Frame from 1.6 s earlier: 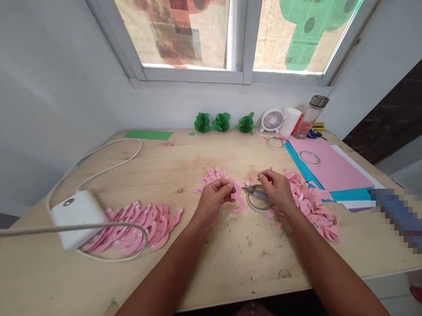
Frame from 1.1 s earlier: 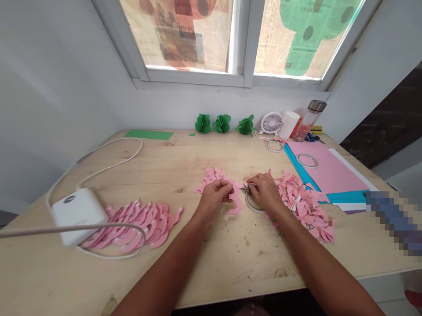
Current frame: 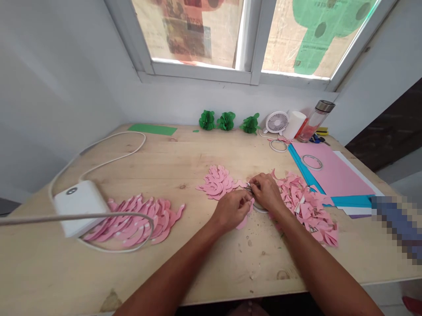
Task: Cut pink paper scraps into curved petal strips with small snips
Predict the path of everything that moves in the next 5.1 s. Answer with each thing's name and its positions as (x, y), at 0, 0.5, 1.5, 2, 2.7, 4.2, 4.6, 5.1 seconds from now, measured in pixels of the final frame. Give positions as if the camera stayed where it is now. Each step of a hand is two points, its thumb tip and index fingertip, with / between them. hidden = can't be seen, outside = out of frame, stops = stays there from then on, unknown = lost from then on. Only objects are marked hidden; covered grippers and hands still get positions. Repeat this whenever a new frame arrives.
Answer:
curved pink paper petal strip: (248, 215) (253, 206) (247, 214) (245, 217) (241, 201) (237, 203) (237, 203) (241, 193)
left hand: (251, 204)/(251, 208) (250, 206)/(254, 209) (249, 205)/(253, 207) (249, 201)/(250, 205) (243, 189)/(239, 190) (243, 191)/(243, 196) stops
right hand: (253, 184)/(250, 186) (251, 184)/(251, 186) (251, 184)/(251, 186) (254, 178)/(255, 180) (251, 185)/(251, 184) (246, 193)/(245, 191) stops

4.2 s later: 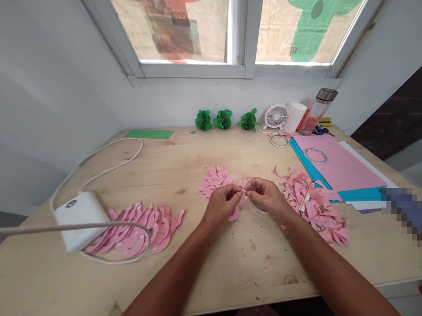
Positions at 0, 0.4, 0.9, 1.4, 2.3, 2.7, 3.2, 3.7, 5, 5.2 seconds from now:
curved pink paper petal strip: (237, 206) (237, 206) (242, 195) (241, 192) (241, 193) (241, 194) (240, 198) (237, 205) (239, 203) (240, 203)
right hand: (246, 194)/(246, 192) (246, 195)/(245, 194) (247, 196)/(245, 195) (247, 194)/(244, 186) (244, 193)/(245, 194) (243, 194)/(243, 194) (244, 192)/(245, 194) (245, 194)/(244, 194) (249, 186)/(247, 186) (246, 186)/(246, 181)

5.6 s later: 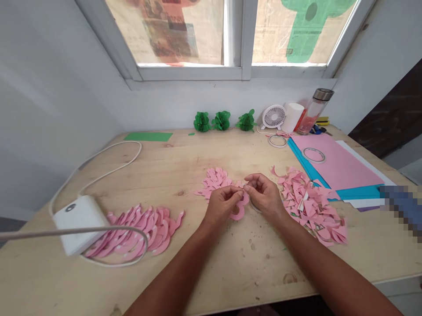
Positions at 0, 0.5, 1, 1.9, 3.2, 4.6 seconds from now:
curved pink paper petal strip: (242, 205) (246, 202) (238, 193) (236, 192) (235, 196) (238, 194)
left hand: (245, 193)/(244, 198) (248, 197)/(245, 203) (240, 190)/(237, 196) (237, 189)/(234, 200) (238, 188)/(236, 200) (238, 194)/(238, 198)
right hand: (245, 187)/(245, 181) (252, 180)/(253, 176) (246, 189)/(247, 192) (241, 193)/(245, 199) stops

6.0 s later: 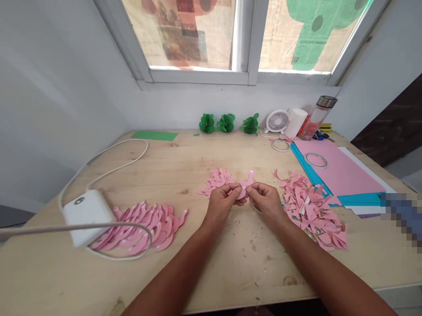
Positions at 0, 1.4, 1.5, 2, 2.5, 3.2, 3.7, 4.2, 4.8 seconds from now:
curved pink paper petal strip: (243, 188) (244, 186) (244, 186) (245, 187) (243, 191) (245, 184) (236, 179) (237, 181) (248, 195)
small thread snips with blue handles: hidden hidden hidden hidden hidden hidden (255, 191) (259, 192) (280, 173)
left hand: (245, 189)/(245, 190) (247, 192)/(244, 189) (247, 192)/(244, 189) (247, 194)/(245, 189) (245, 190)/(243, 195) (246, 194)/(244, 195) (237, 187)/(235, 186) (240, 190)/(235, 185) (249, 197)/(250, 192)
right hand: (246, 188)/(247, 195) (248, 188)/(251, 197) (248, 188)/(252, 197) (246, 189)/(249, 195) (245, 192)/(252, 201) (251, 187)/(251, 191) (260, 188)/(258, 188) (263, 196)/(261, 193) (278, 174)/(276, 178)

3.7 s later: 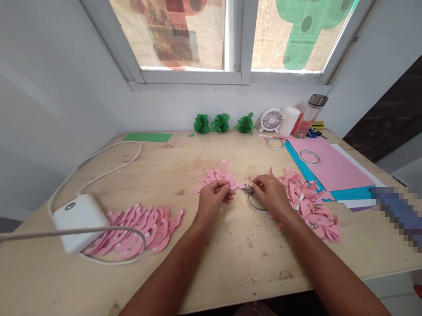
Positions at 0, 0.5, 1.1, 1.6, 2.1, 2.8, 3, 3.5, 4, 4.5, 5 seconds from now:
curved pink paper petal strip: (231, 178) (232, 180) (243, 194) (249, 186) (254, 191) (252, 186) (261, 192) (252, 183) (239, 177) (238, 184) (236, 187)
small thread snips with blue handles: (251, 190) (255, 190) (274, 171) (270, 173) (268, 177) (280, 171) (282, 171) (289, 169) (272, 177) (266, 178) (264, 179)
thin roll of white tape: (258, 200) (258, 200) (258, 200) (258, 200) (261, 201) (261, 198) (261, 198) (258, 189) (248, 185) (249, 187) (245, 188)
left hand: (232, 186)/(230, 185) (235, 188)/(231, 184) (244, 195)/(245, 190) (251, 198)/(247, 188) (255, 203)/(256, 197) (254, 210)/(263, 202) (259, 215)/(268, 209) (255, 205)/(260, 202) (247, 199)/(251, 195) (255, 198)/(254, 185) (250, 198)/(247, 184)
right hand: (255, 186)/(254, 186) (258, 194)/(257, 191) (272, 172)/(270, 176) (260, 177)/(256, 176) (256, 180)/(262, 188) (269, 168)/(265, 173) (271, 167)/(268, 171) (280, 164)/(275, 167) (266, 169)/(255, 171) (255, 175)/(248, 178) (250, 181)/(247, 177)

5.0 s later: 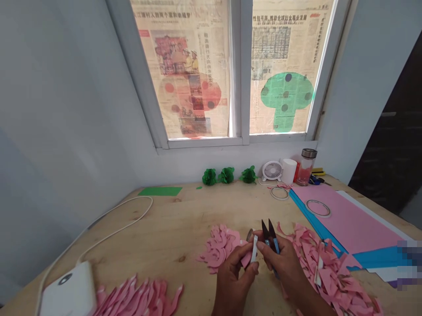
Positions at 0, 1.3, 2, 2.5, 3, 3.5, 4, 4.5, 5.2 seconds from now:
curved pink paper petal strip: (243, 250) (236, 236) (227, 232) (230, 230) (232, 229) stops
small thread snips with blue handles: (271, 239) (268, 243) (262, 240) (257, 243) stops
thin roll of white tape: (254, 249) (251, 253) (243, 244) (245, 247) (247, 247) stops
left hand: (259, 265)/(255, 247) (253, 262)/(252, 242) (246, 254)/(244, 237) (247, 256)/(246, 240) (249, 258)/(248, 241) stops
right hand: (257, 243)/(254, 236) (259, 251)/(251, 243) (265, 237)/(257, 254) (257, 248)/(258, 263) (258, 246)/(258, 266) (257, 246)/(258, 266) (257, 246)/(258, 263) (255, 249)/(255, 261) (255, 249)/(256, 264)

